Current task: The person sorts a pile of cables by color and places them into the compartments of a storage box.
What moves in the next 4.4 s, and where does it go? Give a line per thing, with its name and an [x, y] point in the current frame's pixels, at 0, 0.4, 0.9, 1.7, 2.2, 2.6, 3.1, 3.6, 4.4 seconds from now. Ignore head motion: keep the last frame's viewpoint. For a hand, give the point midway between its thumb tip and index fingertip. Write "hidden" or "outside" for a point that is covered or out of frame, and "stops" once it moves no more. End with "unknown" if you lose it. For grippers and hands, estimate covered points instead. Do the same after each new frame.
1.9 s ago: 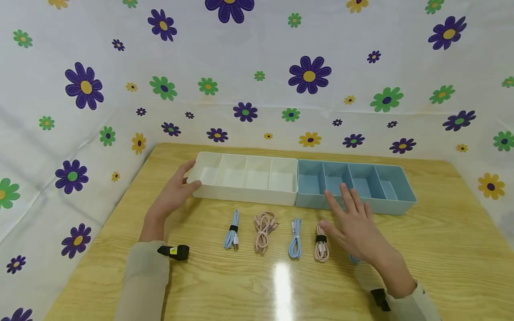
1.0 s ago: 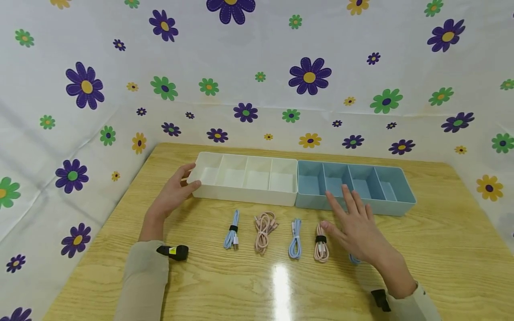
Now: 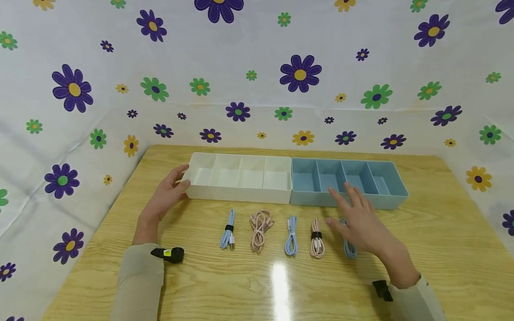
light blue coiled cable: [349, 243] [349, 243] [349, 243] [346, 235] [349, 235] [345, 230] [336, 220] [332, 211] [332, 199]
right hand: [316, 202] [317, 203] [320, 218] [322, 231] [324, 229] [322, 224] [318, 214] [321, 203] [324, 188]

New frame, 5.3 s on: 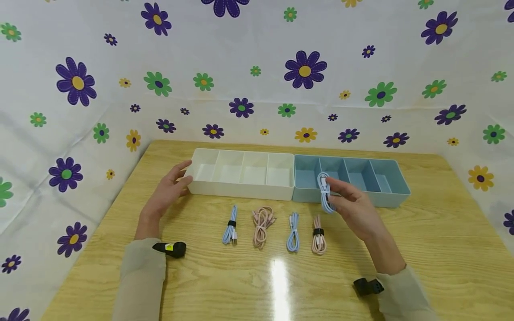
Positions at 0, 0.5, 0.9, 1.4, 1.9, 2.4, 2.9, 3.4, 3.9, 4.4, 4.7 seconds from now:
light blue coiled cable: [325, 193] [317, 189] [306, 183] [294, 172] [284, 163] [278, 166] [275, 172] [273, 174] [271, 174] [272, 176] [273, 178]
right hand: [314, 186] [306, 183] [297, 180] [285, 167] [276, 160] [269, 161] [265, 167] [265, 170] [264, 178] [265, 175] [264, 172]

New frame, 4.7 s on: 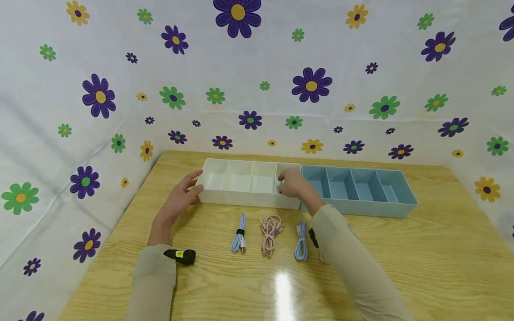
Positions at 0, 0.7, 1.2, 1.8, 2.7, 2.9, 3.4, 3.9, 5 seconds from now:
right hand: [271, 181] [274, 178] [277, 174] [287, 175] [297, 194] [296, 198] [297, 205] [297, 209] [292, 219]

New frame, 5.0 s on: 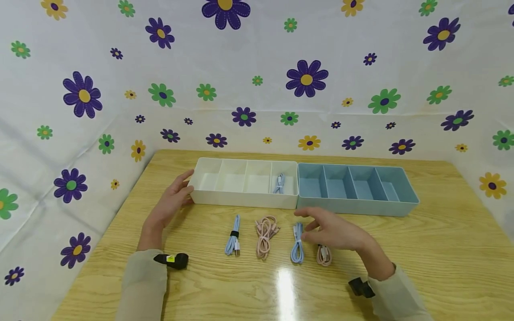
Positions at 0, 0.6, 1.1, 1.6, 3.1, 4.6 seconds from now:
light blue coiled cable: [297, 243] [297, 243] [297, 243] [297, 244] [297, 240] [297, 218]
right hand: [287, 220] [284, 223] [283, 225] [278, 234] [285, 229] [285, 210]

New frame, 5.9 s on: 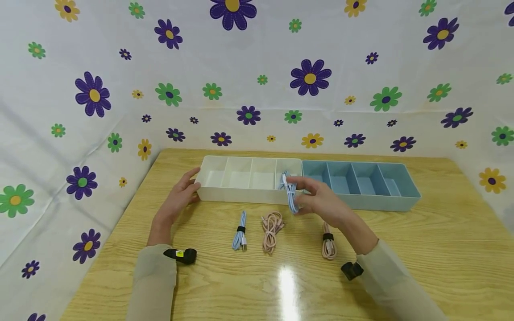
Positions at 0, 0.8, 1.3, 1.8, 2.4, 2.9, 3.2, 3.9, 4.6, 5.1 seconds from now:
light blue coiled cable: [291, 193] [273, 174] [267, 169] [263, 171] [258, 173] [257, 175] [257, 177] stops
right hand: [279, 187] [263, 170] [259, 162] [256, 162] [250, 158] [251, 157] [250, 159] [250, 162] [247, 165] [246, 165]

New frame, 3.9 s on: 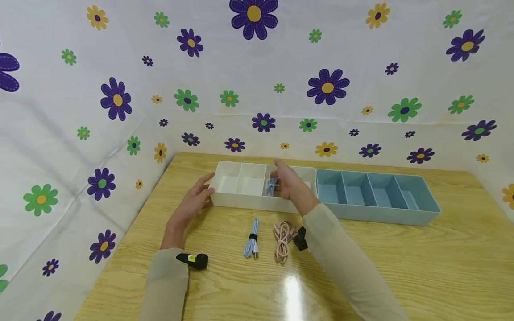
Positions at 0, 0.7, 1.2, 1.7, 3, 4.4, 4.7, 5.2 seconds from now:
right hand: [263, 168] [260, 171] [259, 171] [259, 172] [267, 162] [294, 187] [300, 187] [310, 182]

